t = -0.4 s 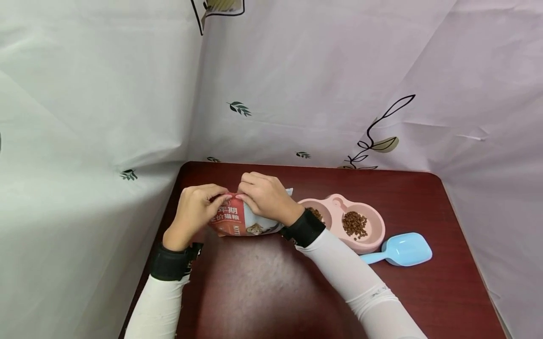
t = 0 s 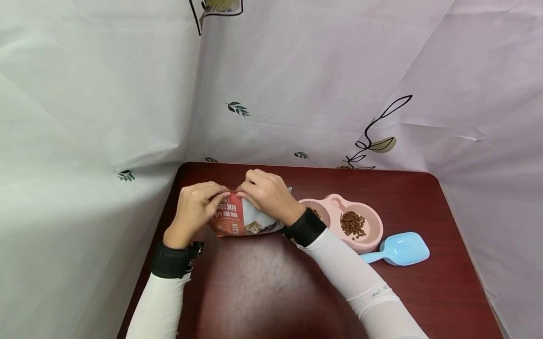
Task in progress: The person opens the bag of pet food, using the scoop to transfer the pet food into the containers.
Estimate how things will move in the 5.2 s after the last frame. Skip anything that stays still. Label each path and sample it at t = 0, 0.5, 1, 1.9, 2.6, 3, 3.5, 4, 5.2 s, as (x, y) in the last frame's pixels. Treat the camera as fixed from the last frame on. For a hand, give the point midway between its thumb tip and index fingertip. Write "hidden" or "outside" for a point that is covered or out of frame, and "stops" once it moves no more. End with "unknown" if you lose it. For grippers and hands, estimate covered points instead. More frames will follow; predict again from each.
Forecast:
left hand: (228, 193) (224, 193) (212, 194) (215, 193) (217, 197) stops
right hand: (239, 192) (251, 191) (271, 194) (298, 197) (301, 193) (269, 192) (253, 194) (255, 192) (252, 197)

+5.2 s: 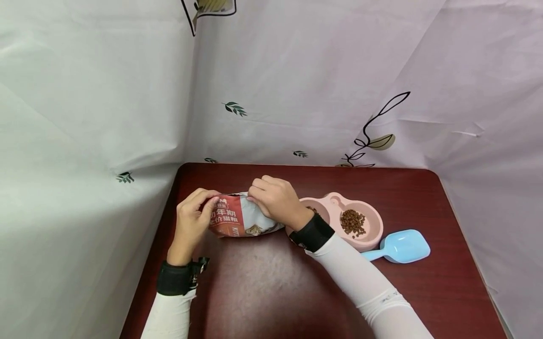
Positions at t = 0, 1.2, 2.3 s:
right hand: (250, 197) (238, 198) (228, 197)

